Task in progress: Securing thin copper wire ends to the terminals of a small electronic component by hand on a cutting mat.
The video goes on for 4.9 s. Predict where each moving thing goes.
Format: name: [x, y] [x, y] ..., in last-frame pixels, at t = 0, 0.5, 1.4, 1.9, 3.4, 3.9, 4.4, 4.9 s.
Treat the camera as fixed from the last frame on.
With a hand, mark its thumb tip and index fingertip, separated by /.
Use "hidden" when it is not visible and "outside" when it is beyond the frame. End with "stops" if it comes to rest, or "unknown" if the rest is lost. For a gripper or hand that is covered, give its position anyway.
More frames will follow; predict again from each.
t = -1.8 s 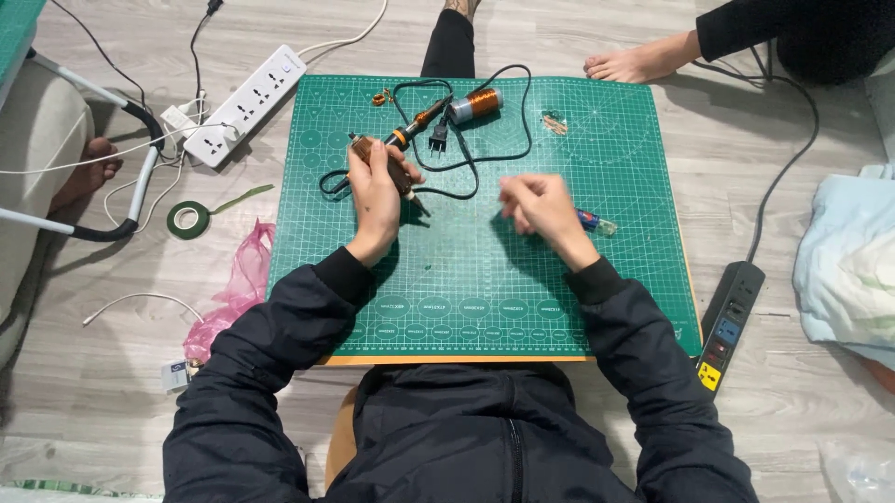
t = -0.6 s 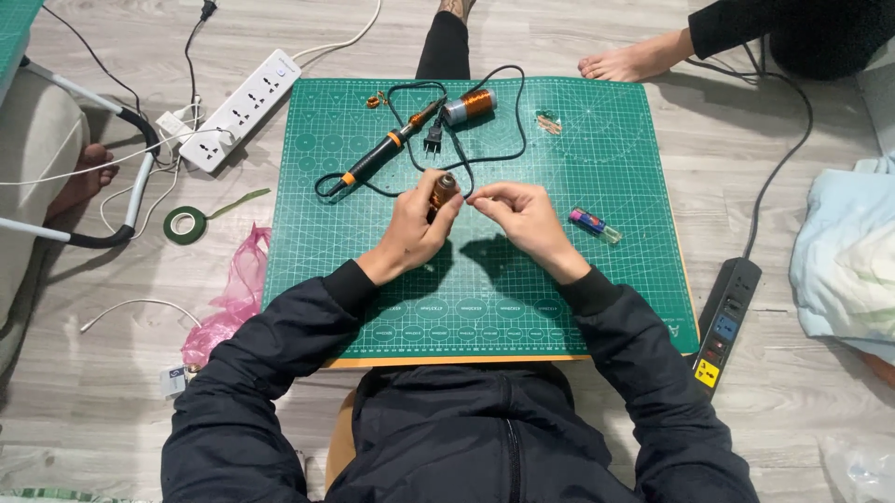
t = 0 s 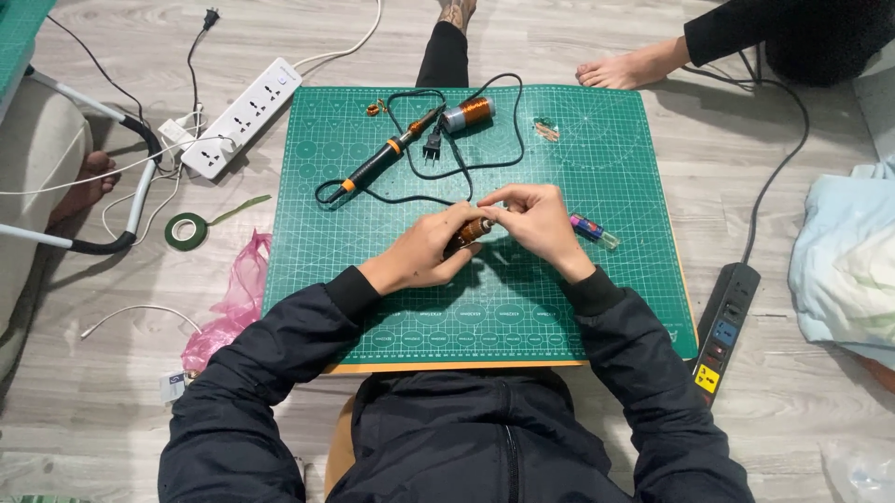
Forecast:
brown cylindrical component with copper winding: [466, 235] [469, 235] [461, 208] [463, 209] [461, 202] [460, 212] [473, 227] [461, 197]
left hand: [478, 243]/[488, 215] [476, 245]/[488, 212] [466, 223]/[466, 192] [470, 222]/[467, 195] [460, 216]/[461, 187] [471, 222]/[471, 194] [474, 235]/[483, 208] [462, 215]/[466, 183]
right hand: [482, 214]/[482, 203] [490, 206]/[486, 199] [480, 206]/[477, 207] [492, 209]/[485, 211] [488, 207]/[479, 207] [490, 212]/[480, 210] [497, 191]/[496, 193] [484, 202]/[482, 208]

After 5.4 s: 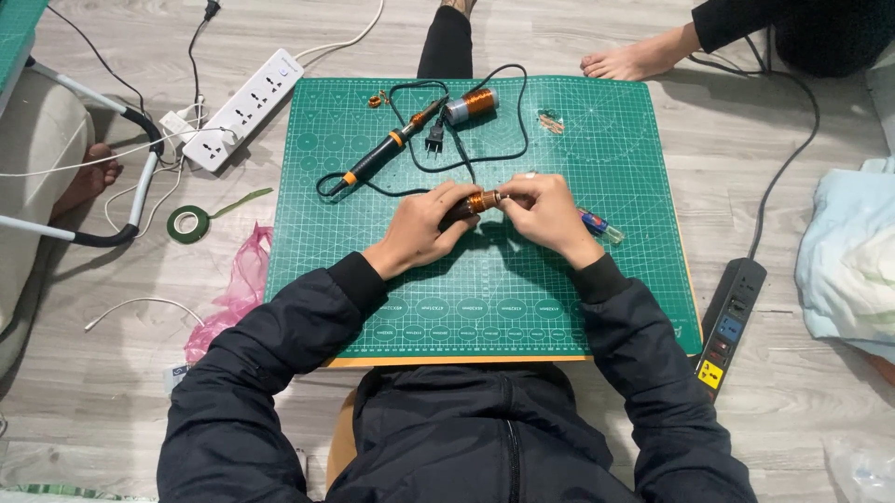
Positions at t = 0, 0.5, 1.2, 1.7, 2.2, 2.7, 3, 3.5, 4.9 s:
brown cylindrical component with copper winding: [468, 205] [474, 215] [460, 189] [470, 217] [471, 211] [467, 212] [469, 209] stops
left hand: [474, 219]/[479, 190] [467, 225]/[483, 199] [463, 204]/[466, 173] [477, 229]/[485, 202] [467, 224]/[477, 200] [473, 223]/[480, 196] [464, 220]/[475, 197] [470, 212]/[473, 185] [470, 211]/[474, 190]

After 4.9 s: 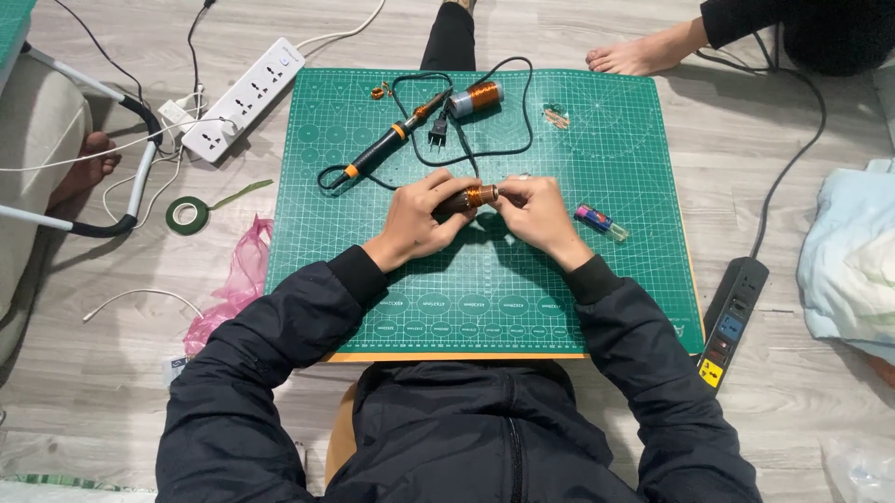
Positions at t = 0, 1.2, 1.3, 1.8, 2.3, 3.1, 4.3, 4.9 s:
left hand: [473, 205]/[477, 184] [475, 220]/[482, 196] stops
right hand: [498, 201]/[484, 200] [493, 218]/[487, 222] [493, 217]/[486, 219] [491, 220]/[482, 218] [492, 221]/[492, 230] [494, 222]/[483, 223] stops

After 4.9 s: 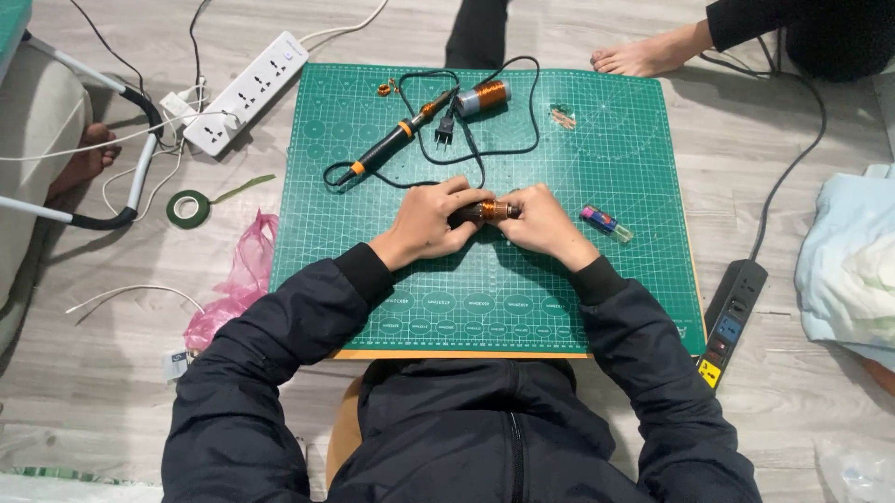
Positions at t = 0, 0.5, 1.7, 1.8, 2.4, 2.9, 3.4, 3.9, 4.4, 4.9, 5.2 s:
brown cylindrical component with copper winding: [478, 212] [479, 213] [479, 211] [477, 211] [474, 197] [477, 190] [487, 218] [472, 193] [465, 177] [459, 174] [455, 175]
small bundle of copper wire: hidden hidden hidden hidden hidden hidden [535, 189] [519, 192] [502, 195] stops
left hand: [476, 225]/[486, 200] [477, 224]/[490, 199] [479, 223]/[492, 199] [480, 223]/[494, 198] [484, 206]/[483, 180] [489, 197]/[489, 171] [494, 225]/[498, 203] [481, 202]/[482, 177] [477, 182]/[471, 166] [473, 177]/[478, 168] [472, 177]/[474, 174]
right hand: [498, 219]/[490, 220] [496, 219]/[489, 216] [504, 223]/[488, 213] [505, 221]/[491, 214] [497, 190]/[495, 191] [500, 200]/[491, 196] [509, 190]/[504, 188] [500, 187]/[494, 192] [489, 194]/[481, 194] [486, 195]/[482, 177] [487, 195]/[491, 181]

